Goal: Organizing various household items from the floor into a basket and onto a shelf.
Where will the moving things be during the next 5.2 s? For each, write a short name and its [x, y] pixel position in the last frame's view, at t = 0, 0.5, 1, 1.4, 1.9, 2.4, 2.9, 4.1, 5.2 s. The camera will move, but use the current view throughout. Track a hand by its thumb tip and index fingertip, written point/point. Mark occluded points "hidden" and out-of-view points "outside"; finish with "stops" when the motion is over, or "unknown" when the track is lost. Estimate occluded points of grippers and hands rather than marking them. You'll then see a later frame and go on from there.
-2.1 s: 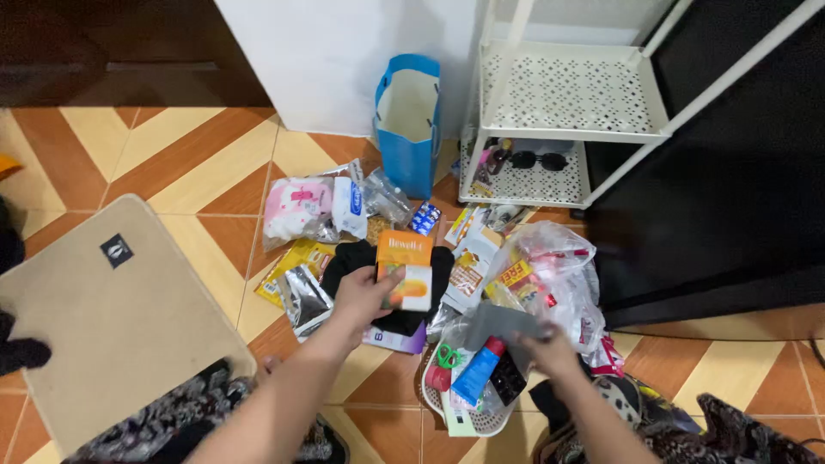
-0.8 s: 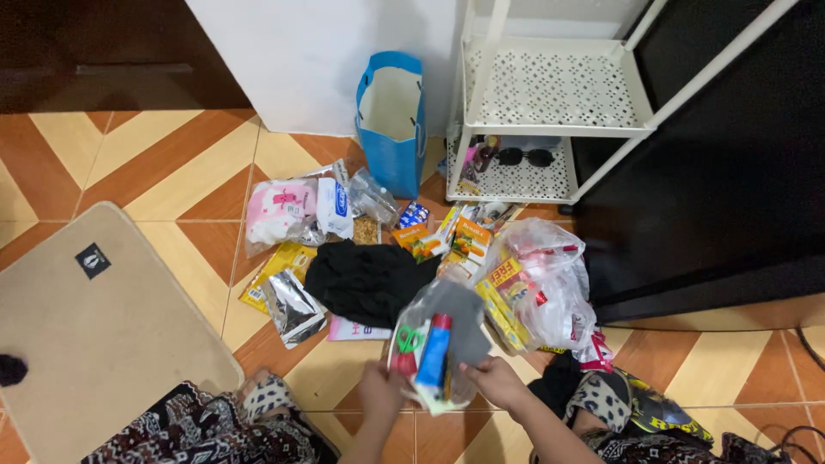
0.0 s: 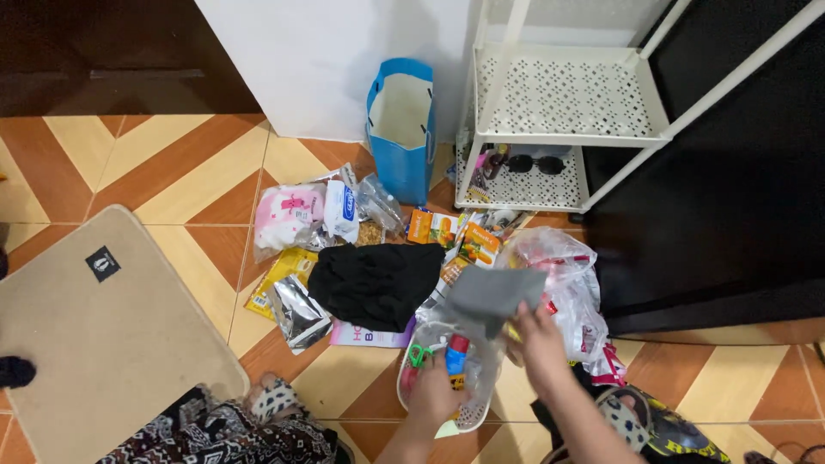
white perforated basket: [449, 380] [449, 380] [449, 380] [449, 380] [449, 380] [449, 380] [449, 380] [449, 380] [447, 345]
flat gray pouch: [495, 294] [475, 246] stops
blue tube with red cap: [456, 356] [439, 303] [406, 265] stops
orange blister pack: [455, 380] [432, 327] [427, 291] stops
empty clear zip bag: [462, 338] [472, 334] [468, 329] [497, 284] [471, 260] [479, 272] [532, 219] [470, 214] [246, 238]
pale green and pink tube: [436, 412] [433, 413] [433, 413] [433, 413] [433, 413] [433, 413] [433, 413] [433, 413] [443, 381]
round pink container: [409, 379] [409, 379] [409, 379] [409, 379] [409, 379] [409, 379] [409, 379] [409, 379] [433, 341]
white and green Oxecure sachet: hidden [453, 382] [453, 382] [453, 382] [453, 382] [453, 382] [453, 382] [453, 382] [460, 342]
green-handled scissors: [419, 356] [419, 356] [419, 356] [419, 356] [419, 356] [419, 356] [419, 356] [419, 356] [417, 321]
small blue case: hidden hidden hidden hidden [476, 399] [476, 399] [476, 399] [476, 399] [475, 335]
left hand: [468, 390]/[442, 348] [439, 339]/[425, 323] [440, 343]/[416, 316] [453, 296]/[445, 277] [388, 287]/[387, 270] [487, 271]/[479, 255] [496, 281]/[467, 216] [448, 239]/[361, 159] [407, 357]/[401, 337]
right hand: [523, 305]/[516, 299] [472, 372]/[503, 347] [499, 349]/[496, 342] [542, 286]/[537, 281] [557, 265]/[542, 262] [529, 244]/[517, 243] [521, 249]/[502, 244] [537, 220]/[526, 201] [495, 359]/[495, 353]

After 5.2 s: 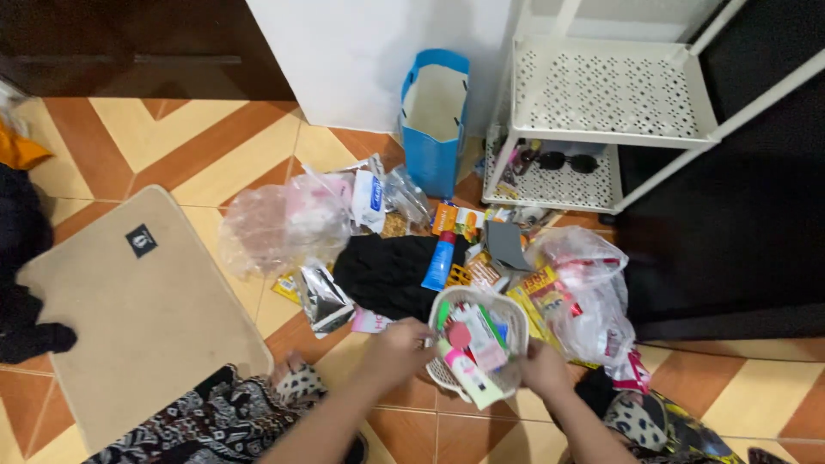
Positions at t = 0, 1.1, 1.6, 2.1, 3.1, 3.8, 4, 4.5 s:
white perforated basket: [474, 340] [485, 328] [463, 329] [467, 333] [460, 320] [471, 314] [473, 319] [422, 323]
pale green and pink tube: [469, 375] [516, 305] [499, 355] [484, 398] stops
round pink container: [458, 335] [530, 285] hidden hidden hidden hidden hidden hidden
white and green Oxecure sachet: [486, 338] [491, 320] [471, 318] [465, 314] [538, 379] hidden hidden hidden
green-handled scissors: [443, 314] [453, 304] [430, 310] [435, 307] [434, 310] [448, 305] [447, 314] [519, 318]
small blue case: [500, 331] hidden hidden [483, 365] [469, 318] [476, 328] [478, 331] [483, 339]
small red stick tube: hidden [476, 347] [455, 348] hidden hidden hidden hidden [471, 368]
red and white wrapped candies: hidden hidden [446, 333] [452, 334] [457, 299] [479, 289] [480, 293] [421, 317]
left hand: [434, 350]/[428, 329] [441, 306]/[442, 297] [420, 333]/[417, 303] [426, 327]/[422, 299] [421, 327]/[413, 295] [427, 325]/[428, 300] [427, 330]/[423, 298] [383, 335]/[383, 319]
right hand: [519, 356]/[518, 351] [507, 325]/[526, 276] [532, 328]/[552, 310] [474, 327]/[479, 309] [465, 331]/[495, 292] [459, 322]/[464, 306] [452, 333]/[464, 328] [520, 335]/[520, 344]

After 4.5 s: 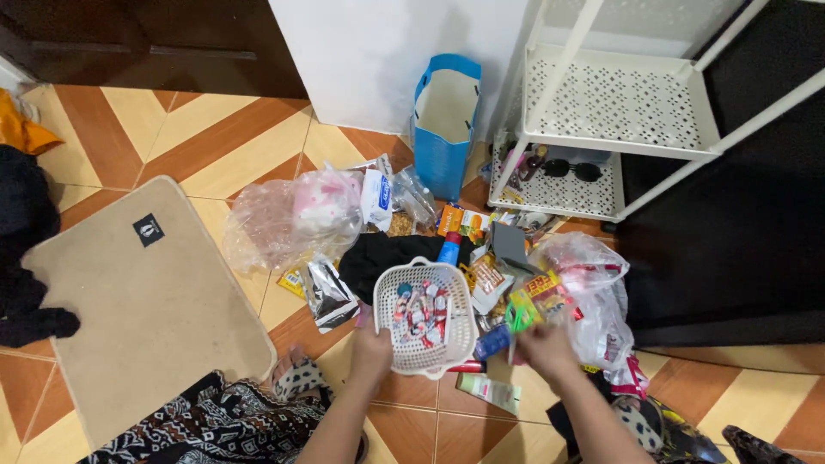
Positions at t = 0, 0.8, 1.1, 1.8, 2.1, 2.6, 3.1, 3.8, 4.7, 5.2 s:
white perforated basket: [424, 318] [431, 352] [413, 367] [422, 339] [422, 354] [416, 362] stops
empty clear zip bag: [291, 222] [291, 222] [291, 222] [291, 222] [291, 222] [291, 223] [291, 220] [419, 249] [504, 315] [504, 306]
green-handled scissors: [520, 317] hidden hidden [490, 362] stops
small round red tin: hidden [427, 335] [450, 327] [471, 308] [476, 283] [472, 293] hidden hidden hidden hidden
red and white wrapped candies: [423, 313] [428, 359] [418, 371] [430, 334] [428, 344] [427, 358] stops
left hand: [386, 328]/[385, 313] [382, 351]/[387, 343] [366, 362]/[371, 344] [376, 333]/[376, 318] [392, 311]/[355, 297] [365, 220]/[327, 215] [336, 232]/[339, 224] [413, 238]/[409, 234] [491, 311]/[499, 297] [483, 281]/[473, 288]
right hand: [520, 334]/[520, 343] [434, 343]/[426, 328] [436, 336]/[434, 318] [473, 314]/[472, 305] [479, 281]/[476, 277] [480, 284]/[472, 281] [470, 283]/[462, 278] [452, 239]/[447, 248] [541, 275]/[575, 225] [562, 244]/[574, 234]

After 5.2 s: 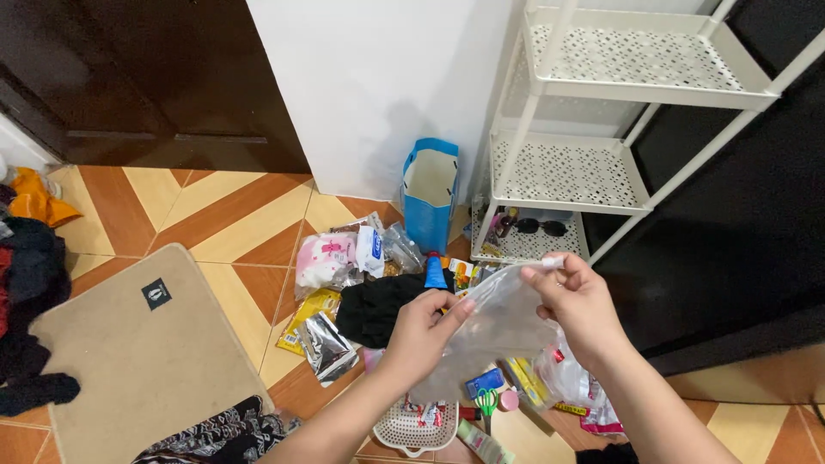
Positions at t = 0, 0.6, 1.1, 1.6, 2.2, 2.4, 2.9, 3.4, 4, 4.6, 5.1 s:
empty clear zip bag: [487, 329] [528, 307] [458, 282] [472, 240] [509, 311] [500, 288] [502, 280] [456, 293] [260, 280] [314, 263] [314, 263]
frosted bag of colorful packets: [552, 370] [552, 370] [552, 370] [552, 370] [552, 370] [552, 370] [552, 370] [552, 370] [552, 370] [552, 370] [558, 336]
left hand: [469, 307]/[461, 315] [466, 321]/[461, 329] [415, 252]/[431, 251] [376, 244]/[363, 240] [479, 315]/[486, 303] [513, 353]/[501, 313] [412, 264]/[405, 257] [501, 323]/[468, 276] [223, 304]/[213, 290] [480, 396]/[478, 397] [520, 426]/[521, 424]
right hand: [528, 275]/[537, 268] [613, 240]/[602, 248] [494, 361]/[469, 377] [569, 284]/[575, 308] [545, 295]/[530, 307] [548, 286]/[528, 292] [591, 282]/[577, 291] [514, 318]/[501, 311] [536, 387]/[535, 394] [531, 416]/[528, 414] [560, 399]/[581, 369]

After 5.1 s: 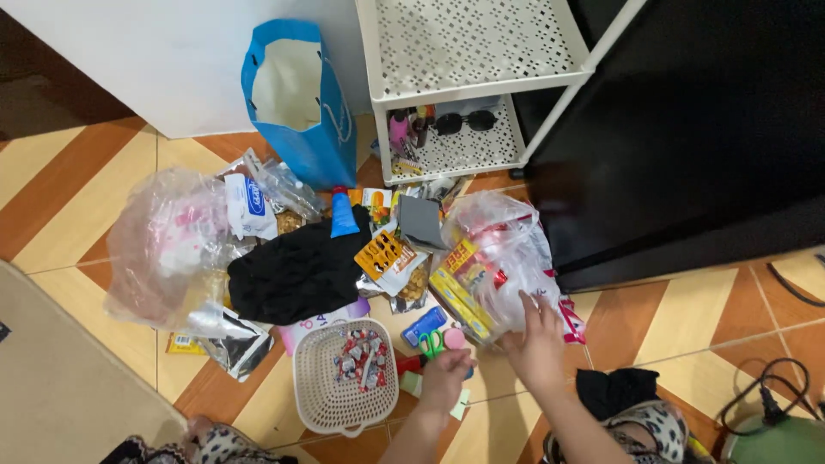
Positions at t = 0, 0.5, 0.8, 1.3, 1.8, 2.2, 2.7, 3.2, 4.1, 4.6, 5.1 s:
pale green and pink tube: [415, 385] [380, 345] [381, 362] stops
frosted bag of colorful packets: [492, 264] [494, 234] [523, 219] [557, 225] [674, 253] [588, 262] [438, 243] [502, 156] [531, 234] [616, 376] [562, 303]
pink and white sachet strip: [567, 320] [567, 320] [567, 320] [567, 320] [567, 320] [567, 320] [567, 320] [538, 308] [549, 259] [533, 253] [509, 267]
left hand: [469, 360]/[470, 355] [414, 379]/[409, 369] [481, 291]/[452, 263] [483, 199]/[476, 194] [461, 224]/[453, 222] [424, 204]/[454, 194] [287, 144]/[329, 146] [381, 162]/[400, 194] [424, 135]/[444, 164] [442, 169]/[481, 203] [434, 190]/[456, 223]
right hand: [505, 330]/[524, 293] [483, 315]/[484, 306] [463, 347]/[467, 352] [485, 354]/[484, 352] [491, 334]/[499, 336] [517, 295]/[531, 247] [587, 220]/[572, 216] [495, 310]/[492, 314] [549, 279]/[561, 280] [497, 283]/[483, 241] [515, 292]/[525, 257]

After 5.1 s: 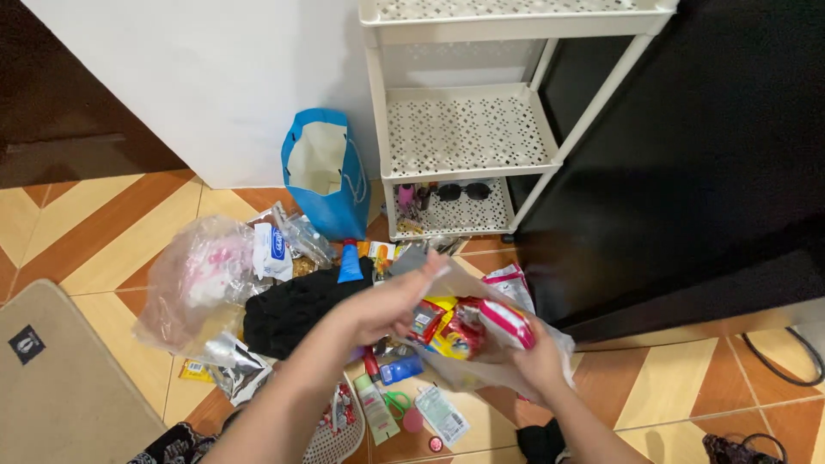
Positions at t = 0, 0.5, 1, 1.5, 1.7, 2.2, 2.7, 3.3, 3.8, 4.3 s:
frosted bag of colorful packets: [470, 333] [491, 346] [468, 320] [466, 313] [460, 313] [472, 332] [463, 375] [472, 371] [458, 334] [486, 342]
pink and white sachet strip: [503, 322] [466, 339] [480, 325] [485, 317] [482, 321] [484, 348] hidden hidden hidden hidden
pink and white sachet strip: [509, 286] [509, 286] [509, 286] [509, 286] [517, 295] [561, 274] [473, 304] [439, 273] [493, 212] [488, 202]
left hand: [432, 253]/[453, 279] [445, 277]/[465, 278] [384, 234]/[414, 257] [401, 244]/[410, 276] [398, 244]/[411, 269] [458, 302]/[422, 226] [396, 259]/[397, 232] [420, 202]/[432, 175] [418, 222]/[433, 216] [420, 214]/[464, 200]
right hand: [510, 346]/[520, 314] [476, 373]/[470, 336] [537, 358]/[540, 342] [522, 383]/[544, 385] [514, 360]/[522, 355] [555, 246]/[553, 236] [520, 296]/[505, 243] [457, 318]/[442, 303] [524, 157]/[495, 152] [514, 122]/[490, 122]

